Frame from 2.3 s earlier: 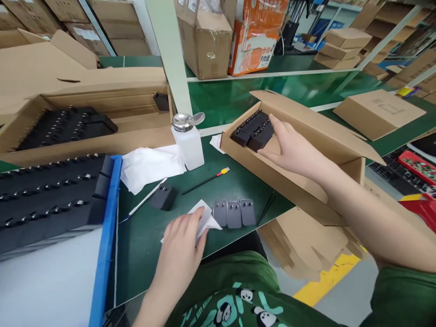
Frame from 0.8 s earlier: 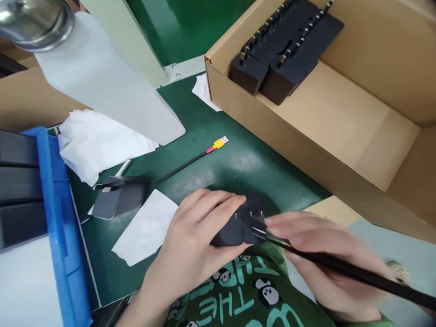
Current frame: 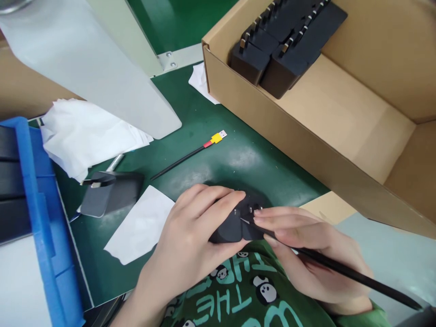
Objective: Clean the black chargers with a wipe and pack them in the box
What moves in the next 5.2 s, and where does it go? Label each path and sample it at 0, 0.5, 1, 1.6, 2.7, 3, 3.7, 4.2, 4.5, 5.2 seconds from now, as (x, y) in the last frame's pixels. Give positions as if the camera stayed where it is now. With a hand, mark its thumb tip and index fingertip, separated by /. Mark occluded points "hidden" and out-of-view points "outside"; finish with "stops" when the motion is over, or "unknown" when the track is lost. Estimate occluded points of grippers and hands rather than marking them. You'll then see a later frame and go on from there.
black tweezers: (330, 263) (329, 264) (328, 256) (322, 253) (323, 255) (321, 266) (328, 272) (252, 180) stops
right hand: (273, 235)/(275, 247) (272, 234)/(272, 240) (272, 239)/(277, 245) (268, 234)/(274, 243) (267, 234)/(274, 241) (266, 233)/(268, 242) (273, 253)/(276, 264) (302, 203)/(293, 184) (249, 243)/(239, 239) (260, 261)/(263, 259)

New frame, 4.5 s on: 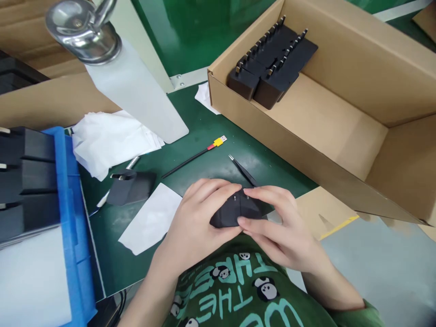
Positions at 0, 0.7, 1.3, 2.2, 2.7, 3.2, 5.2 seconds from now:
set of three black chargers: (235, 210) (234, 209) (232, 210) hidden (59, 326) hidden hidden
white wipe: (151, 219) (151, 219) (151, 219) (151, 219) (151, 219) (155, 213) (174, 223)
left hand: (240, 218)/(242, 190) (243, 218)/(242, 188) (238, 249)/(166, 160) unknown
right hand: (247, 227)/(239, 222) (257, 241)/(260, 239) (282, 202)/(289, 199) (298, 211)/(308, 185) (199, 262)/(177, 249) (145, 237)/(133, 246) (191, 223)/(156, 250)

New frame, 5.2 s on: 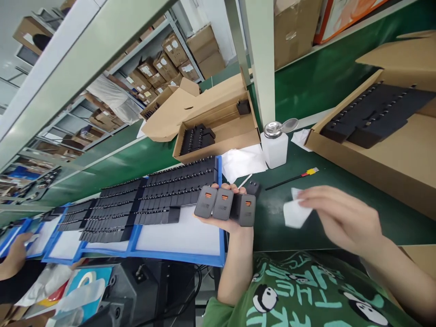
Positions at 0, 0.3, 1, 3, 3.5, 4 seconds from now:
set of three black chargers: (224, 204) (225, 206) (229, 220) (224, 226) (221, 218) (215, 220)
white wipe: (296, 211) (301, 212) (310, 213) stops
left hand: (192, 217)/(219, 188) (200, 211)/(221, 187) (179, 250)/(212, 197) (185, 228)/(214, 198) (165, 234)/(207, 196) (163, 228)/(217, 201)

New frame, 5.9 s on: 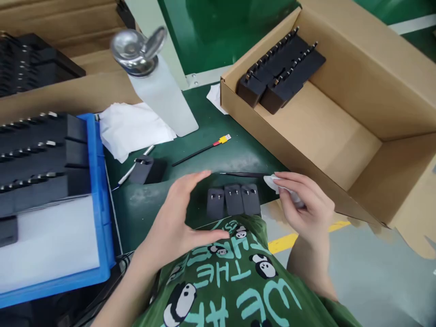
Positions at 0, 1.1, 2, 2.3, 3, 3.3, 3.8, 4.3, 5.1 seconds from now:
white wipe: (281, 186) hidden (254, 198) (256, 195) (258, 198) (258, 196) (243, 196) (241, 202) (233, 206)
left hand: (232, 232)/(217, 171) (240, 219)/(236, 179) (241, 198)/(242, 185) (242, 198)/(242, 184) (244, 199)/(242, 184) (243, 198)/(242, 184) (232, 208)/(231, 182) (228, 204)/(230, 187) (221, 200)/(229, 188)

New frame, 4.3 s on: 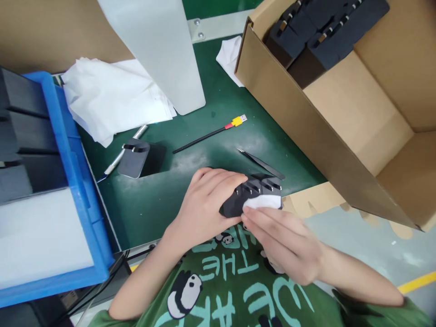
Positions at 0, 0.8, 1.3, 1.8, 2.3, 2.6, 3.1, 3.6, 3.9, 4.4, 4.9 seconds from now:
set of three black chargers: (249, 193) (251, 193) (251, 193) (250, 196) (258, 190) (251, 197) (250, 195) (250, 195) (250, 195) (252, 195) (234, 186)
white wipe: (262, 202) (255, 203) (258, 201) (288, 200) (251, 202) (320, 222) (311, 195) (307, 182) (285, 155) stops
left hand: (245, 201)/(249, 183) (236, 197)/(248, 184) (241, 198)/(247, 184) (255, 221)/(250, 176) (247, 198)/(260, 180) (255, 219)/(251, 168) (241, 219)/(224, 166) (248, 220)/(228, 166) (243, 222)/(223, 164) (219, 214)/(214, 175) (218, 200)/(230, 170)
right hand: (262, 239)/(244, 225) (257, 248)/(233, 231) (260, 245)/(234, 229) (304, 217)/(317, 216) (260, 237)/(242, 229) (352, 224)/(361, 220) (335, 186)/(334, 179) (322, 173)/(328, 164) (297, 161)/(307, 135) (234, 231)/(291, 163) (236, 205)/(250, 173)

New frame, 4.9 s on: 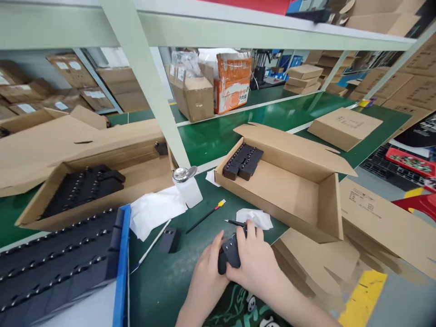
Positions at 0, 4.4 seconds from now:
left hand: (221, 264)/(223, 234) (185, 286)/(181, 259)

